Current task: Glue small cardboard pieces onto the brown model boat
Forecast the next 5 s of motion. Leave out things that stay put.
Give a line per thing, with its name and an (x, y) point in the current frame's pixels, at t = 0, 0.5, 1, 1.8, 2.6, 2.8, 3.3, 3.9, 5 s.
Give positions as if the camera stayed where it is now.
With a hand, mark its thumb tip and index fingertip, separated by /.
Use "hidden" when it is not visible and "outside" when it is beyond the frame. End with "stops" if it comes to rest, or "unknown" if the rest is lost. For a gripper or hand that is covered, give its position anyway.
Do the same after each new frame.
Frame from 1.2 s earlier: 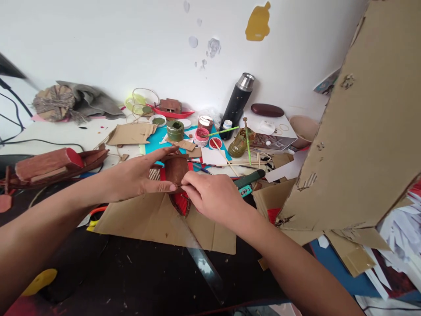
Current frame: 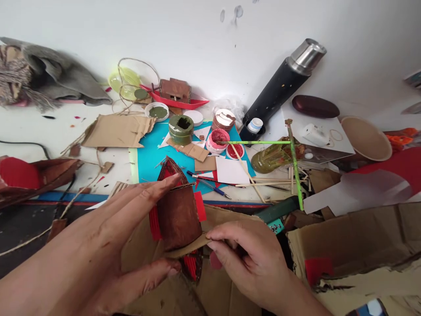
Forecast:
brown and red model boat: hidden hidden hidden (181, 219) (181, 219) (181, 217) (181, 218) (173, 220) (185, 229)
small cardboard piece: (187, 248) (188, 245) (191, 243) (182, 243) (182, 243) (181, 243) (181, 244) (184, 261) (197, 259)
right hand: (208, 237)/(206, 243) (207, 236)/(205, 244) (208, 237)/(206, 245) (209, 234)/(204, 239) (209, 234)/(203, 240) (209, 235)/(203, 241) (210, 235)/(203, 237) (235, 221)/(227, 216) (204, 240)/(219, 247)

